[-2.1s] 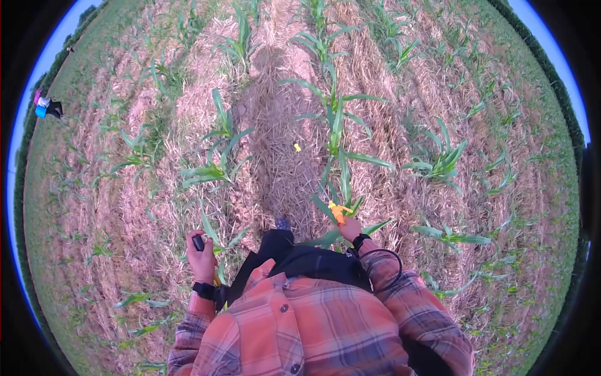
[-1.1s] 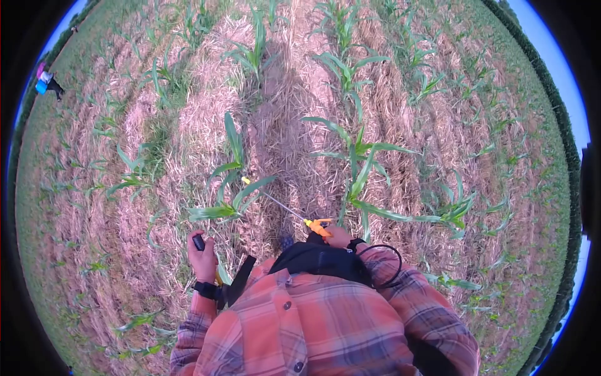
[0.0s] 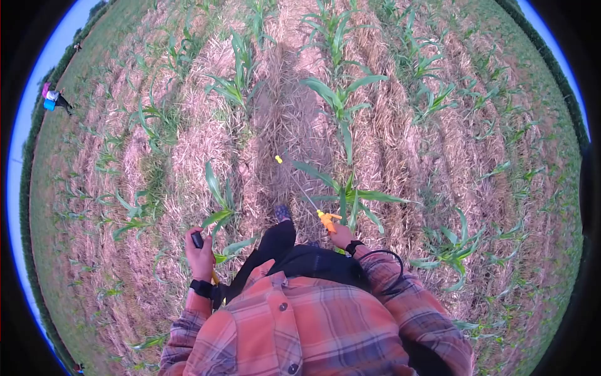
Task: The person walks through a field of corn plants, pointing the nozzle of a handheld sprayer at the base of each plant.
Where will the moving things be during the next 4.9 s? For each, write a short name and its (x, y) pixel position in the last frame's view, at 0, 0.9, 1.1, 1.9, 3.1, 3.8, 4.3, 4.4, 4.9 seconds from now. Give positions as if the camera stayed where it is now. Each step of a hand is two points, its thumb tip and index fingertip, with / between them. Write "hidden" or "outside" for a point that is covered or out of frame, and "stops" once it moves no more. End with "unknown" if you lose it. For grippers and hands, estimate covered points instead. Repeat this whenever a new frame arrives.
sprayer wand with orange handle and yellow nozzle: (324, 218) (339, 161) (331, 146) (323, 103) (303, 53) (328, 37) (307, 30) (310, 26) (345, 15)
sprayer pump lever with black grip: (197, 240) (182, 146) (181, 139) (204, 80) (224, 32) (221, 24) (240, 4) (244, 1) outside
left hand: (208, 237)/(201, 230) (192, 146)/(188, 141) (190, 138)/(186, 133) (214, 79)/(209, 75) (230, 31)/(226, 29) (228, 24)/(225, 22) (246, 5)/(243, 3) (250, 1)/outside outside
right hand: (329, 230)/(332, 228) (337, 171)/(341, 174) (328, 156)/(335, 158) (328, 111)/(330, 113) (308, 54)/(309, 57) (326, 41)/(329, 43) (315, 31)/(314, 33) (316, 27)/(317, 30) (345, 18)/(348, 20)

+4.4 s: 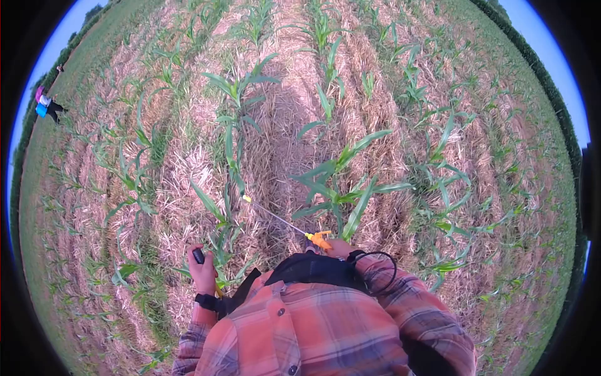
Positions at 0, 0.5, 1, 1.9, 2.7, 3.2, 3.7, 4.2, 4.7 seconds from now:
sprayer wand with orange handle and yellow nozzle: (315, 239) (370, 193) (326, 175) (346, 121) (297, 96) (335, 81) (333, 69) (296, 55) (327, 49)
sprayer pump lever with black grip: (198, 256) (214, 216) (218, 162) (203, 112) (221, 69) (237, 49) (237, 39) (231, 28) (235, 23)
left hand: (210, 253)/(202, 247) (226, 214)/(219, 208) (228, 162)/(223, 156) (212, 111)/(208, 108) (229, 69)/(224, 66) (244, 50)/(240, 47) (244, 39)/(240, 38) (237, 28)/(234, 27) (241, 24)/(238, 22)
right hand: (325, 251)/(325, 247) (369, 205)/(372, 205) (331, 187)/(332, 186) (343, 129)/(348, 133) (307, 100)/(307, 102) (336, 86)/(338, 89) (333, 73)/(336, 76) (301, 56)/(303, 58) (326, 51)/(330, 54)

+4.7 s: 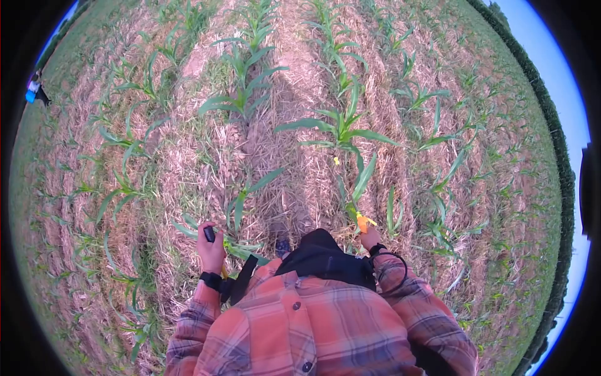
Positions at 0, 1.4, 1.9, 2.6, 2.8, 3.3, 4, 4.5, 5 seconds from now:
sprayer wand with orange handle and yellow nozzle: (362, 220) (366, 150) (327, 127) (349, 93) (352, 89) (308, 74) (331, 53) (343, 50) (312, 34)
sprayer pump lever with black grip: (209, 234) (217, 137) (248, 96) (236, 73) (206, 39) (226, 59) (253, 36) (258, 2) outside
left hand: (220, 232)/(214, 226) (227, 131)/(216, 126) (255, 97)/(251, 94) (243, 73)/(240, 71) (216, 39)/(211, 37) (231, 59)/(229, 57) (257, 36)/(255, 34) (264, 4)/(261, 2) outside
right hand: (361, 231)/(364, 233) (366, 161)/(368, 162) (336, 136)/(335, 134) (348, 101)/(351, 103) (349, 95)/(354, 98) (313, 79)/(315, 80) (333, 57)/(335, 59) (343, 53)/(345, 55) (318, 36)/(318, 39)

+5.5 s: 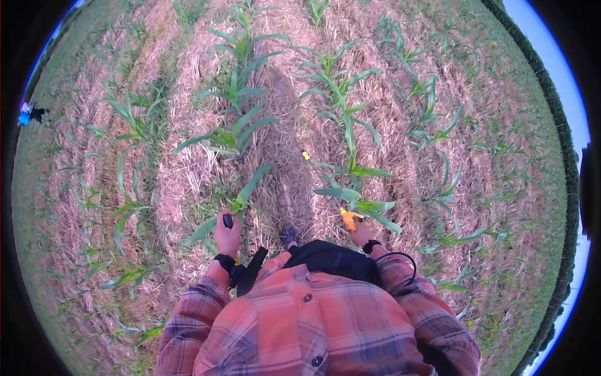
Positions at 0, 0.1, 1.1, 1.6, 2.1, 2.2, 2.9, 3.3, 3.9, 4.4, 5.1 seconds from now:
sprayer wand with orange handle and yellow nozzle: (347, 216) (352, 210) (316, 157) (353, 121) (353, 103) (339, 93) (312, 70) (344, 53) (316, 42) (321, 36) (349, 24)
sprayer pump lever with black grip: (227, 221) (229, 218) (211, 159) (236, 111) (231, 86) (227, 72) (217, 43) (221, 24) (245, 4) outside outside
left hand: (238, 219)/(233, 216) (238, 218)/(233, 215) (222, 154)/(216, 151) (247, 109)/(240, 105) (239, 86)/(235, 82) (236, 73)/(232, 69) (225, 43)/(221, 41) (229, 24)/(225, 22) (251, 6)/(248, 3) outside outside
right hand: (349, 230)/(351, 228) (353, 225)/(355, 224) (329, 167)/(327, 165) (355, 130)/(356, 131) (356, 111)/(359, 112) (342, 100)/(346, 102) (319, 75)/(319, 77) (342, 58)/(346, 61) (323, 45)/(325, 46) (327, 39)/(327, 41) (347, 27)/(350, 30)

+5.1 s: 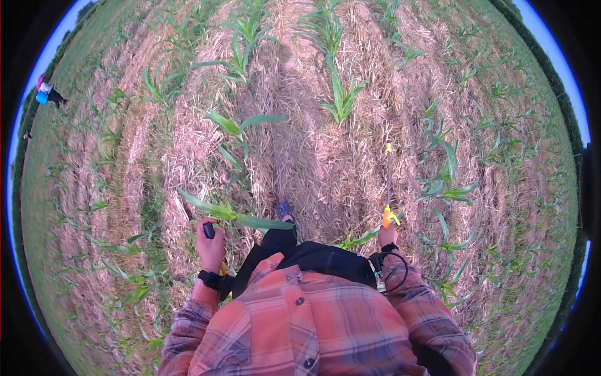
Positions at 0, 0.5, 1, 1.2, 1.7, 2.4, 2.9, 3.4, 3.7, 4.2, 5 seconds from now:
sprayer wand with orange handle and yellow nozzle: (387, 213) (322, 195) (330, 150) (348, 122) (363, 98) (318, 94) (355, 71) (313, 55) (295, 54) (327, 27) (319, 18)
sprayer pump lever with black grip: (208, 230) (184, 184) (182, 147) (188, 124) (212, 85) (228, 55) (219, 34) (209, 31) (204, 23) (229, 4) outside
left hand: (221, 228)/(215, 223) (195, 181)/(190, 177) (192, 144)/(187, 140) (199, 121)/(193, 117) (222, 84)/(217, 80) (237, 55)/(233, 52) (227, 34)/(223, 32) (218, 30)/(214, 29) (212, 22)/(208, 21) (236, 4)/(232, 3) outside
right hand: (381, 225)/(385, 226) (328, 208)/(330, 202) (332, 160)/(335, 160) (346, 133)/(351, 135) (362, 107)/(366, 108) (324, 102)/(325, 102) (353, 77)/(359, 80) (313, 59)/(319, 62) (300, 55)/(301, 59) (326, 30)/(330, 33) (320, 20)/(324, 22)

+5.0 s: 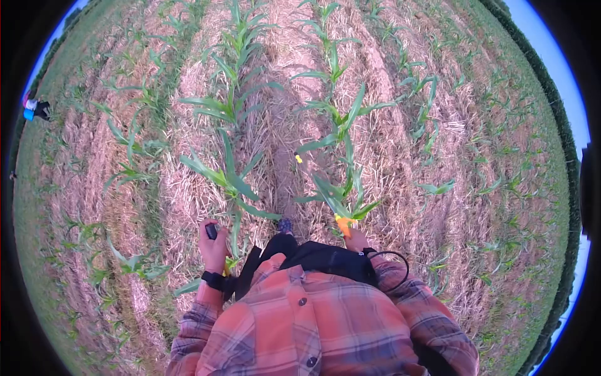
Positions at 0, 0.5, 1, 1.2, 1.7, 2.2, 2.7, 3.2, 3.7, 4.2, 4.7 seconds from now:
sprayer wand with orange handle and yellow nozzle: (342, 223) (313, 196) (358, 145) (369, 132) (332, 123) (327, 101) (361, 73) (323, 60) (304, 46) (342, 35) (356, 32)
sprayer pump lever with black grip: (211, 231) (189, 193) (185, 163) (198, 136) (228, 93) (237, 68) (222, 38) (218, 29) (239, 7) outside outside
left hand: (222, 229)/(216, 224) (202, 191)/(196, 185) (197, 159)/(190, 155) (209, 134)/(203, 130) (240, 93)/(234, 89) (247, 69)/(242, 65) (230, 38)/(227, 36) (227, 28)/(222, 27) (245, 8)/(241, 6) (260, 1)/outside outside
right hand: (345, 235)/(348, 232) (321, 210)/(320, 204) (356, 155)/(360, 157) (366, 143)/(370, 144) (337, 131)/(340, 132) (333, 108)/(333, 109) (358, 77)/(362, 81) (324, 65)/(328, 67) (312, 48)/(312, 52) (343, 37)/(345, 39) (354, 34)/(357, 37)

